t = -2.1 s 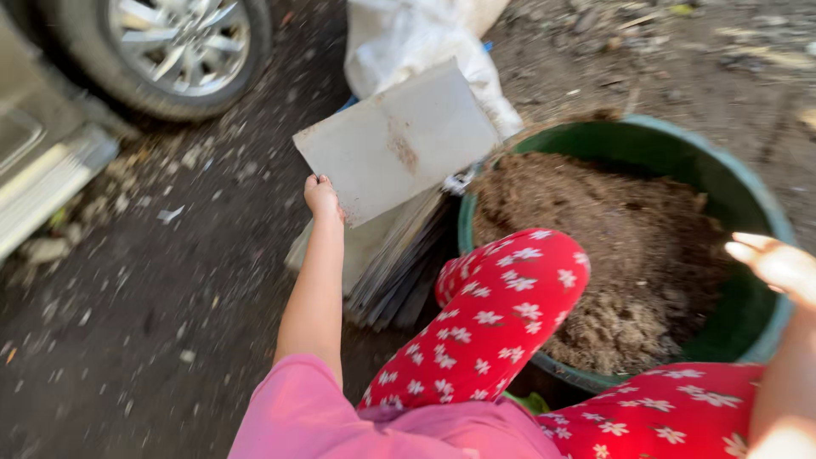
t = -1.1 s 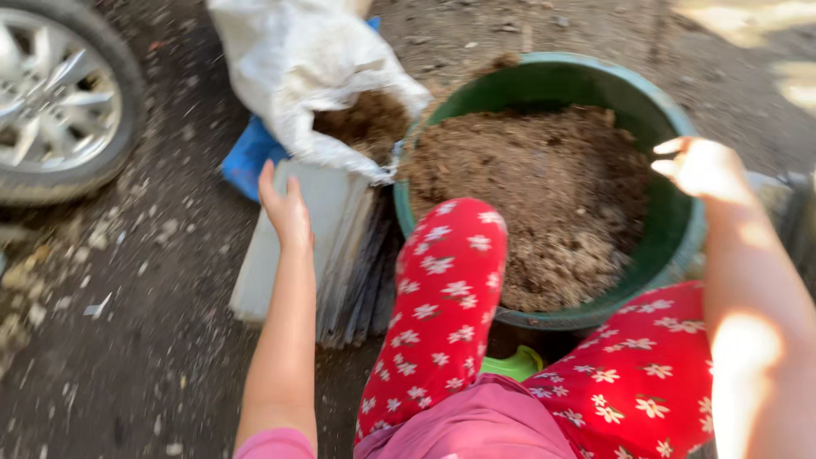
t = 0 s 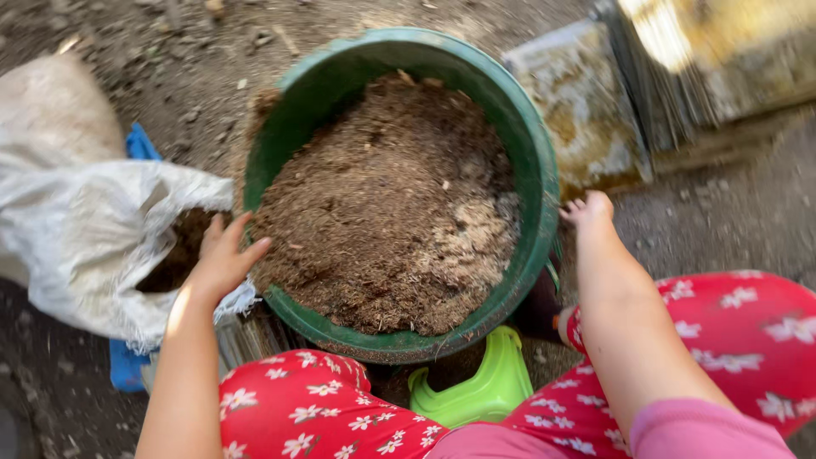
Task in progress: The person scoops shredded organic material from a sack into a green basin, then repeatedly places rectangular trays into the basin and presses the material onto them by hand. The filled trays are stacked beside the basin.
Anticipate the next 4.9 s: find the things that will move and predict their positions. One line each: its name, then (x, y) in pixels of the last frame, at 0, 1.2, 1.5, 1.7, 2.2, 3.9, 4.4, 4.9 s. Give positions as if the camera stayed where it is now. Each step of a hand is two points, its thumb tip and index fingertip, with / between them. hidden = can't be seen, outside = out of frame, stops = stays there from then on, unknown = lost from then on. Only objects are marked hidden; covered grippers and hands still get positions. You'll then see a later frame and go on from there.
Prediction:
translucent rectangular plastic sheet: (580, 112) (580, 112) (580, 112) (578, 117) (573, 115) hidden (608, 66) (601, 55)
left hand: (267, 244)/(248, 213) (255, 257)/(231, 231) (251, 261)/(229, 236) (250, 267)/(229, 241) (257, 272)/(235, 245) (279, 243)/(254, 222) (284, 236)/(258, 210) (286, 237)/(259, 214)
right hand: (586, 180)/(584, 186) (585, 171)/(581, 174) (583, 184)/(580, 184) (620, 188)/(615, 189) (657, 179)/(635, 189) unknown

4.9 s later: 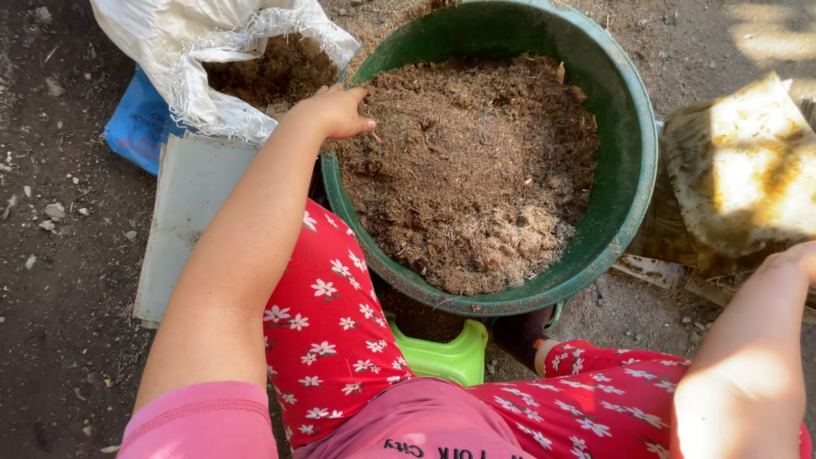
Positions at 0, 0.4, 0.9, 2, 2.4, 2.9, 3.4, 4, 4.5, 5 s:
translucent rectangular plastic sheet: (746, 172) (762, 186) (721, 105) (460, 164) (462, 162) (461, 160) (460, 164) (457, 165) (465, 174) (456, 179)
left hand: (375, 126)/(364, 90) (373, 125)/(363, 90) (385, 119)/(373, 84) (377, 190)/(371, 179) (381, 186)/(375, 172) (379, 184)/(375, 171) (381, 189)/(377, 177) (383, 191)/(373, 172) (379, 203)/(372, 184) (381, 207)/(370, 191)
right hand: outside outside (812, 122)/(794, 127) (524, 217)/(556, 207) (424, 266)/(437, 243) (431, 296)/(418, 263) (426, 294)/(415, 268) (420, 268)/(419, 234) (384, 191)/(389, 164) (506, 153)/(521, 145)

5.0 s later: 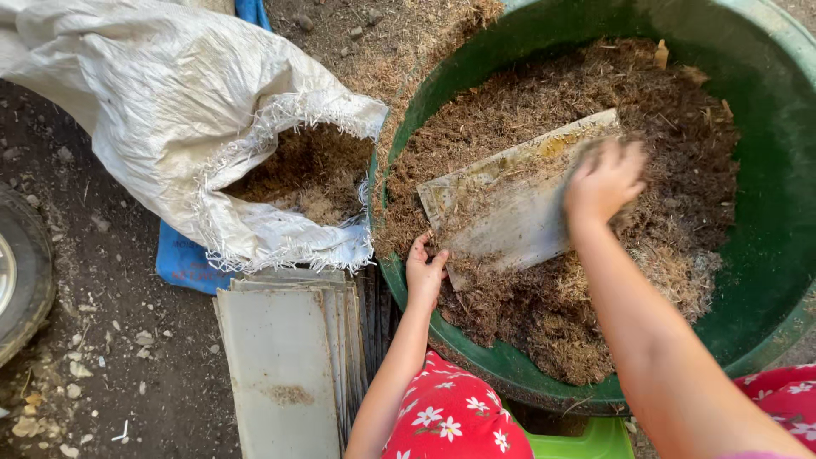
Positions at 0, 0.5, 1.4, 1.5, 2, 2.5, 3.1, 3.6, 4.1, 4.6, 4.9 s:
translucent rectangular plastic sheet: (525, 198) (538, 188) (521, 198) (522, 193) (541, 187) (535, 192) (551, 186) (561, 184) (561, 186) (543, 192) (523, 203)
left hand: (446, 252)/(428, 234) (441, 251)/(418, 236) (440, 253)/(411, 237) (441, 251)/(412, 235) (443, 247)/(416, 230) (444, 251)/(416, 235) (463, 245)/(453, 234) (471, 264)/(474, 252) (471, 268)/(463, 256) (460, 273)/(461, 261) (458, 278)/(456, 264)
right hand: (586, 157)/(603, 140) (500, 157)/(485, 121) (588, 189)/(610, 167) (630, 169)/(666, 151) (462, 200)/(470, 162) (648, 159)/(662, 125) (645, 177)/(661, 158) (492, 258)/(472, 227) (443, 180)/(438, 145) (456, 191)/(449, 156) (598, 131)/(625, 107)

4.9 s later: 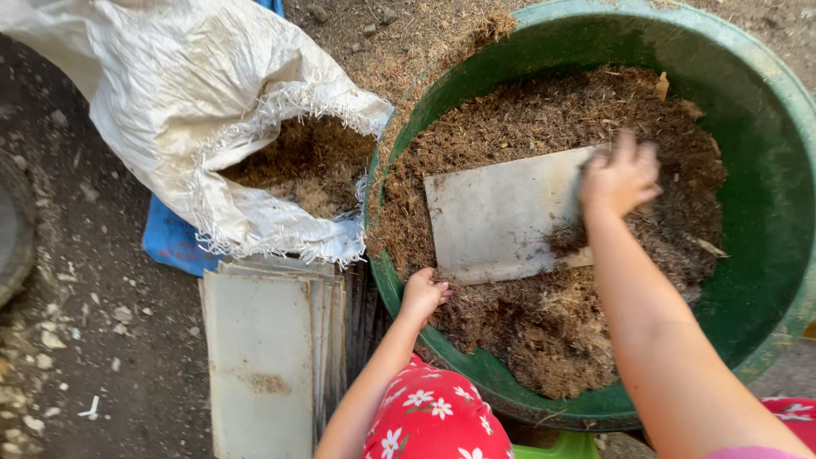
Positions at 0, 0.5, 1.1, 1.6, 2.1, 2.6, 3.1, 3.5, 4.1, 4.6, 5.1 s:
translucent rectangular plastic sheet: (516, 217) (522, 203) (521, 212) (558, 118) (499, 209) (505, 200) (514, 194) (499, 211) (525, 201) (515, 207) (523, 200)
left hand: (446, 284)/(446, 270) (437, 279)/(438, 268) (441, 229)/(420, 213) (467, 103)/(469, 85) (395, 225)/(407, 194) (428, 259)/(415, 246) (434, 268)/(424, 243) (437, 273)/(417, 250) (438, 266)/(423, 240) (440, 265)/(424, 242) (439, 258)/(424, 235)
right hand: (596, 155)/(624, 134) (433, 262)/(442, 222) (631, 224)/(673, 202) (594, 236)/(651, 204) (584, 245)/(638, 203) (626, 236)/(655, 210) (432, 255)/(436, 216) (571, 179)/(585, 154) (423, 219)/(420, 187) (599, 172)/(624, 151) (462, 243)/(461, 210)

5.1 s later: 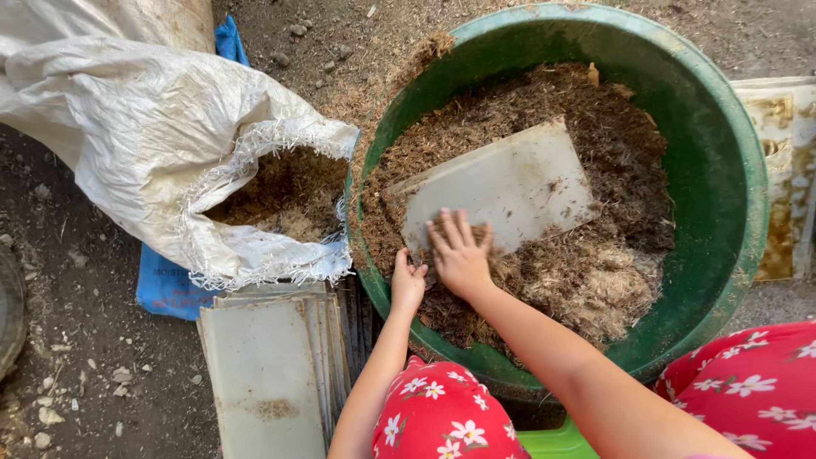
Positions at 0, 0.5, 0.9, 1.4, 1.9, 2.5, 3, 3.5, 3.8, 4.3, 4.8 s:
translucent rectangular plastic sheet: (495, 199) (496, 200) (501, 195) (507, 192) (514, 193) (508, 195) (498, 202) (493, 199) (497, 198) (501, 195) (509, 198)
left hand: (426, 266)/(408, 248) (425, 273)/(407, 255) (433, 261)/(417, 244) (452, 271)/(449, 258) (449, 274)/(447, 259) (428, 286)/(421, 266) (429, 287)/(426, 268) (423, 286)/(414, 272) (426, 283)/(426, 269) (432, 253)/(422, 250) (436, 266)/(430, 256)
right hand: (443, 246)/(437, 216) (595, 165)/(621, 140) (613, 216)/(632, 189) (473, 247)/(470, 205) (407, 194)/(405, 159) (413, 197)/(406, 166) (504, 171)/(527, 142) (533, 219)/(553, 186) (608, 211)/(640, 181) (568, 194)/(589, 168) (416, 217)/(403, 195)

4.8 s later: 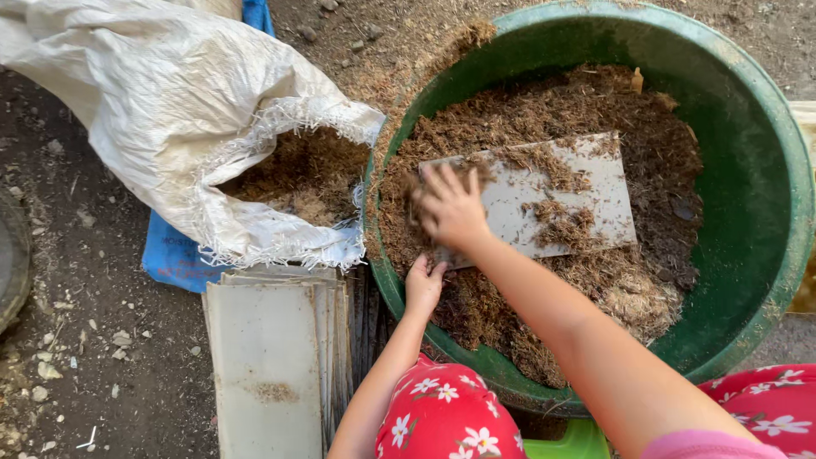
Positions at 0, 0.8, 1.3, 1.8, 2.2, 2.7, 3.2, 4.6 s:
translucent rectangular plastic sheet: (529, 200) (526, 200) (521, 186) (512, 169) (513, 145) (421, 86) (411, 76) (267, 287)
left hand: (446, 262)/(441, 251) (447, 254)/(432, 255) (428, 218)/(421, 203) (461, 165)/(451, 159) (462, 149)/(451, 125) (393, 60)/(398, 20) (372, 52)/(358, 50) (201, 295)/(167, 281)
right hand: (432, 210)/(422, 187) (525, 209)/(560, 192) (517, 251)/(506, 221) (660, 162)/(663, 117) (661, 145)/(655, 111) (639, 146)/(639, 109) (643, 152)/(632, 121) (669, 160)/(668, 121)

